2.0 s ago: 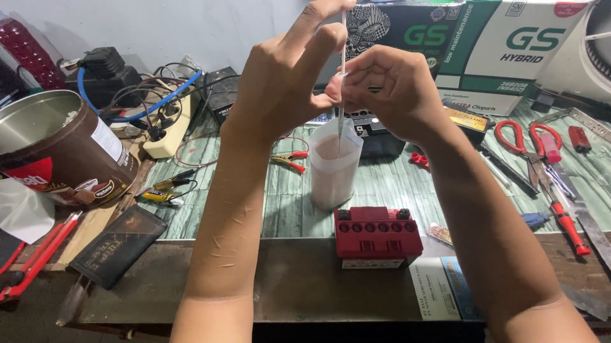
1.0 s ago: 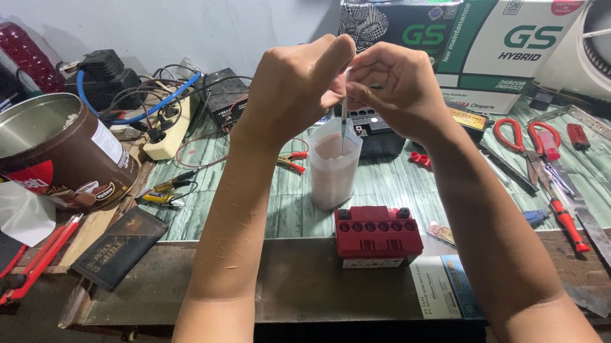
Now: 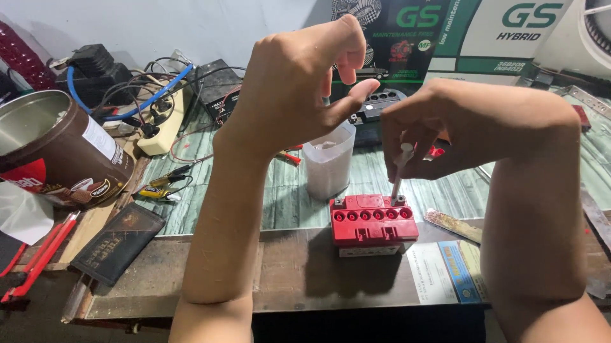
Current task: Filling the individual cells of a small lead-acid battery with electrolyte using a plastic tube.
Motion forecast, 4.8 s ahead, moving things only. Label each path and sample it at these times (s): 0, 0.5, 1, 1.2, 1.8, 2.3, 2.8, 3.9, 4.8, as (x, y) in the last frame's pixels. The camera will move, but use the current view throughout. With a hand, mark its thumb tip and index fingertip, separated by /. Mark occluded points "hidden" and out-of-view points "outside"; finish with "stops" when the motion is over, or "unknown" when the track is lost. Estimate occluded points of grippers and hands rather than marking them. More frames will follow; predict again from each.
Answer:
thin plastic syringe: (400, 173) (384, 176) (389, 188) (388, 195) (385, 189) (386, 189) (388, 185) (391, 178) (380, 158)
left hand: (377, 87)/(353, 66) (371, 88)/(344, 70) (374, 148)/(360, 121) (400, 193)/(372, 173) (386, 202)/(381, 202) (385, 204)/(383, 202) (384, 209)/(382, 203) (384, 211)/(380, 204) (381, 204)/(374, 197)
right hand: (405, 176)/(399, 171) (398, 176)/(387, 172) (400, 175)/(404, 174) (397, 178)/(401, 174) (397, 174)/(394, 174) (402, 168)/(407, 171) (407, 162)/(418, 151) (413, 142)/(428, 133) (391, 198)/(359, 143)

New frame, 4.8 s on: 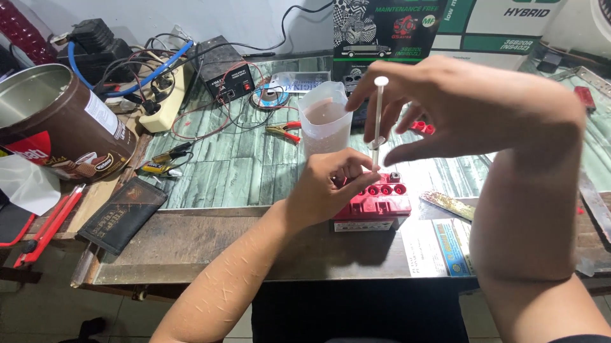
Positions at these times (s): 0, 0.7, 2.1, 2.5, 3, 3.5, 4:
thin plastic syringe: (377, 133) (373, 41) (345, 64) (385, 107) (361, 143) (361, 151) (370, 164)
left hand: (377, 179)/(371, 173) (304, 138)/(285, 119) (310, 135)/(296, 125) (313, 144)/(305, 133) (332, 151)/(330, 153) (349, 161)/(348, 160) (367, 175)/(365, 169)
right hand: (385, 170)/(356, 116) (382, 8)/(402, 13) (338, 43)/(351, 42) (380, 99)/(390, 71) (357, 137)/(364, 119) (359, 142)/(363, 128) (370, 151)/(378, 140)

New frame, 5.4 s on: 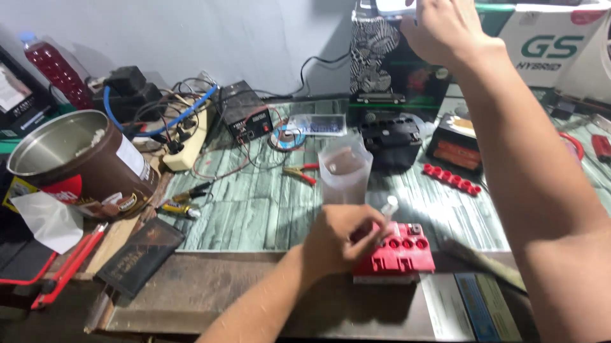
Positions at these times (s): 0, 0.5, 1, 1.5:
thin plastic syringe: (387, 213) (387, 218) (381, 217) (377, 200)
left hand: (389, 228)/(386, 229) (390, 226)/(385, 231) (383, 226)/(378, 228) (375, 214)/(376, 214)

